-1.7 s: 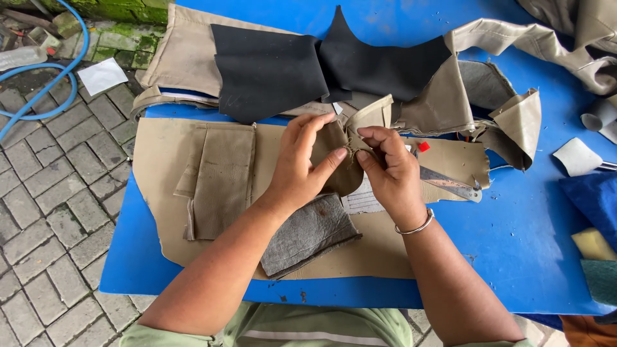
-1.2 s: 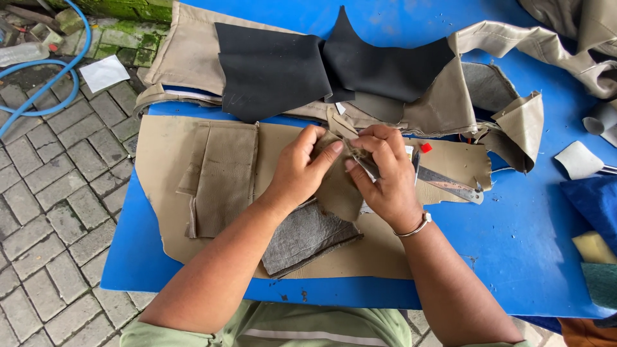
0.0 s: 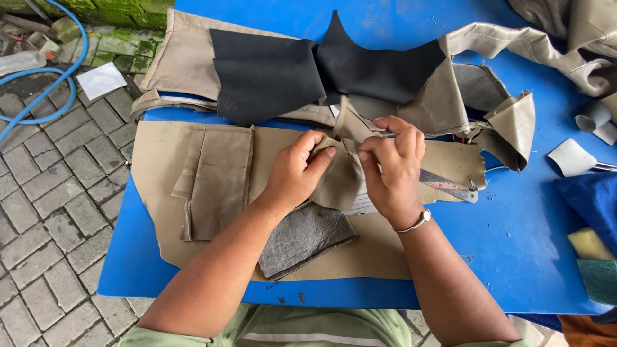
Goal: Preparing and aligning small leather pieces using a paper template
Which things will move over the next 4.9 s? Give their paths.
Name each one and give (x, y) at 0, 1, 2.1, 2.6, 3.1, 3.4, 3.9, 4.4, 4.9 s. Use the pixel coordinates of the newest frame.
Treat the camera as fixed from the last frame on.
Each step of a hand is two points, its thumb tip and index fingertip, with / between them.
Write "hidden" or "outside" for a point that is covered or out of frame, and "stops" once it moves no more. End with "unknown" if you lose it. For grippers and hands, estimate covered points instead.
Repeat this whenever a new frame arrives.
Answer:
small stitched tan leather piece: (345, 159) (337, 162) (333, 174) (330, 155) (332, 156) (331, 151) (335, 149) (350, 156) (343, 151)
left hand: (335, 149)/(331, 143) (339, 173)/(330, 162) (329, 161)/(327, 168) (320, 153)/(318, 160) (323, 156)/(321, 160) (328, 157)/(326, 160) (325, 156)/(321, 159) (328, 158)/(323, 154) (328, 172)/(329, 155)
right hand: (362, 147)/(365, 151) (346, 159)/(354, 155) (357, 163)/(359, 166) (374, 148)/(371, 150) (371, 144)/(373, 150) (343, 162)/(347, 143) (346, 161)/(349, 158) (327, 176)/(323, 175) (335, 164)/(343, 139)

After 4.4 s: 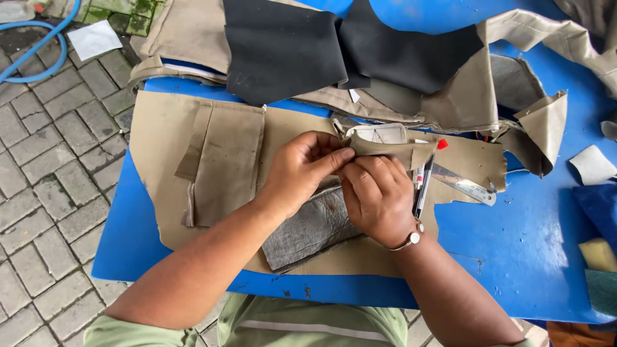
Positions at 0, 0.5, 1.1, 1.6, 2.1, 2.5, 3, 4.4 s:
small stitched tan leather piece: (376, 149) (368, 143) (364, 154) (359, 146) (361, 162) (352, 144) (350, 158) (350, 161)
left hand: (351, 151)/(344, 145) (348, 164)/(350, 146) (342, 153)/(328, 134) (346, 154)/(335, 133) (343, 147)/(337, 136) (357, 156)/(354, 145) (352, 157)/(351, 150) (360, 149)/(351, 144)
right hand: (348, 170)/(344, 169) (358, 157)/(372, 131) (370, 146)/(392, 135) (358, 158)/(357, 153) (382, 146)/(385, 148) (368, 155)/(375, 142) (359, 158)/(361, 141) (359, 151)/(362, 146)

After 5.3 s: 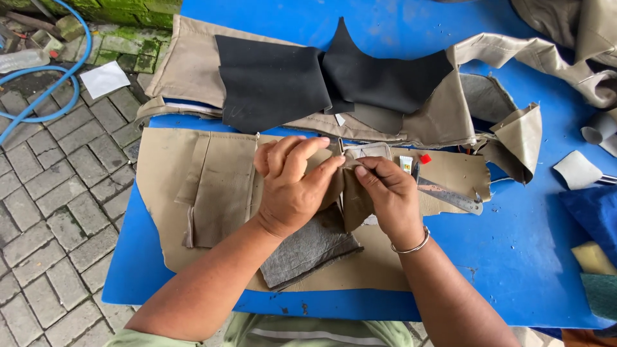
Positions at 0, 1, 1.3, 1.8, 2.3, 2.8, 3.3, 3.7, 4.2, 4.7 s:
small stitched tan leather piece: (347, 188) (353, 175) (341, 176) (340, 183) (348, 179) (349, 167) (346, 168) (346, 175) (348, 180) (346, 183)
left hand: (336, 162)/(341, 160) (290, 143)/(293, 149) (351, 180)/(333, 145) (331, 172)/(342, 162) (333, 164)/(331, 158) (337, 163)/(336, 161) (340, 168)/(341, 167) (344, 171)/(343, 169) (337, 169)/(335, 168) (342, 166)/(341, 167)
right hand: (361, 164)/(354, 166) (386, 153)/(382, 156) (351, 176)/(339, 158) (356, 168)/(359, 161) (365, 168)/(375, 160) (344, 179)/(359, 170) (357, 172)/(362, 164) (345, 176)/(356, 180) (354, 172)/(353, 178) (350, 173)/(353, 175)

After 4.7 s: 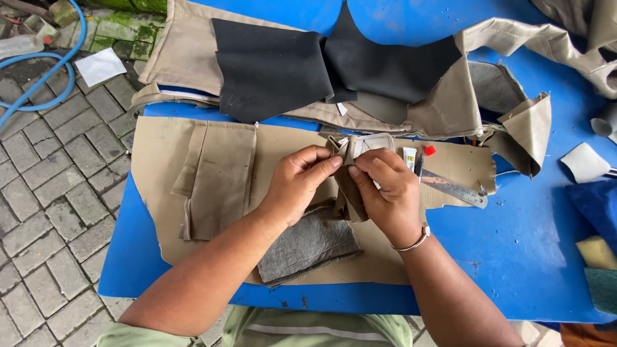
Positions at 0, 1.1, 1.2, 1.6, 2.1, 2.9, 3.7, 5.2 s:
small stitched tan leather piece: (347, 175) (347, 149) (347, 149) (348, 150) (349, 151) (348, 151) (349, 152) (344, 171)
left hand: (342, 158)/(342, 159) (352, 171)/(348, 166) (355, 170)/(349, 166) (348, 165)/(344, 164) (351, 172)/(348, 169) (348, 167)/(345, 165) (348, 168)/(345, 166) (345, 167)/(335, 146)
right hand: (351, 165)/(355, 168) (363, 164)/(361, 163) (363, 164)/(363, 166) (363, 163)/(364, 161) (361, 170)/(360, 171) (359, 167)/(358, 169) (364, 164)/(364, 164) (370, 165)/(388, 121)

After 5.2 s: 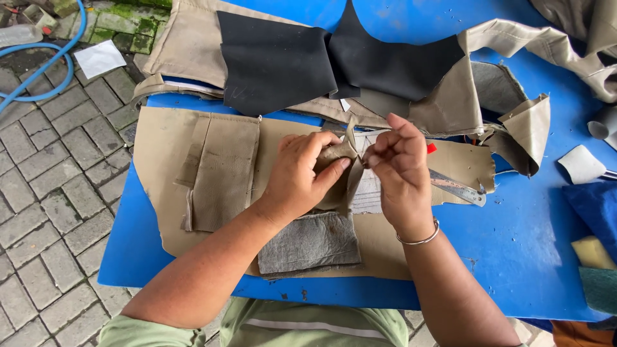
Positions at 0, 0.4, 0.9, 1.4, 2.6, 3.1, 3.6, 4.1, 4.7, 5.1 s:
small stitched tan leather piece: (347, 166) (340, 185) (344, 163) (345, 192) (337, 158) (356, 149) (356, 161) (358, 171) (350, 155) (349, 162)
left hand: (348, 161)/(340, 140) (342, 158)/(344, 147) (340, 155)/(341, 144) (351, 155)/(349, 158) (336, 157)/(330, 140) (334, 147)/(329, 127) (351, 164)/(344, 147) (351, 173)/(348, 164) (343, 152)/(339, 156) (339, 151)/(345, 150)
right hand: (373, 160)/(392, 117) (363, 159)/(360, 148) (339, 170)/(363, 128) (360, 154)/(357, 161) (367, 148)/(367, 146) (344, 175)/(339, 160) (366, 151)/(376, 154) (381, 145)/(381, 140) (343, 182)/(360, 148) (354, 162)/(384, 126)

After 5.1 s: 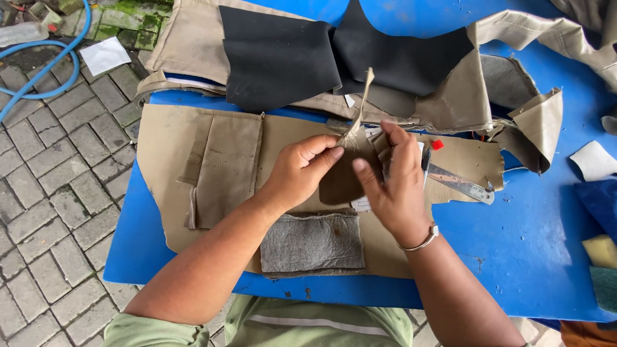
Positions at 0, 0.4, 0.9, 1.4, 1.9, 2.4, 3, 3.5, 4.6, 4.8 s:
small stitched tan leather piece: (353, 159) (348, 157) (351, 149) (351, 150) (368, 145) (355, 154) (355, 161) (356, 154) (356, 165) (363, 170)
left hand: (343, 148)/(349, 147) (367, 179)/(342, 122) (347, 158)/(346, 144) (348, 162)/(348, 158) (353, 153)/(345, 146) (347, 154)/(349, 153) (348, 152)/(348, 149) (358, 159)/(356, 156) (354, 159)/(353, 157) (352, 159)/(352, 157)
right hand: (359, 159)/(390, 122) (357, 174)/(353, 146) (353, 164)/(365, 143) (388, 147)/(383, 156) (341, 164)/(346, 154) (355, 158)/(363, 146) (371, 152)/(373, 145) (365, 158)/(366, 143) (368, 160)/(375, 136) (393, 150)/(404, 132)

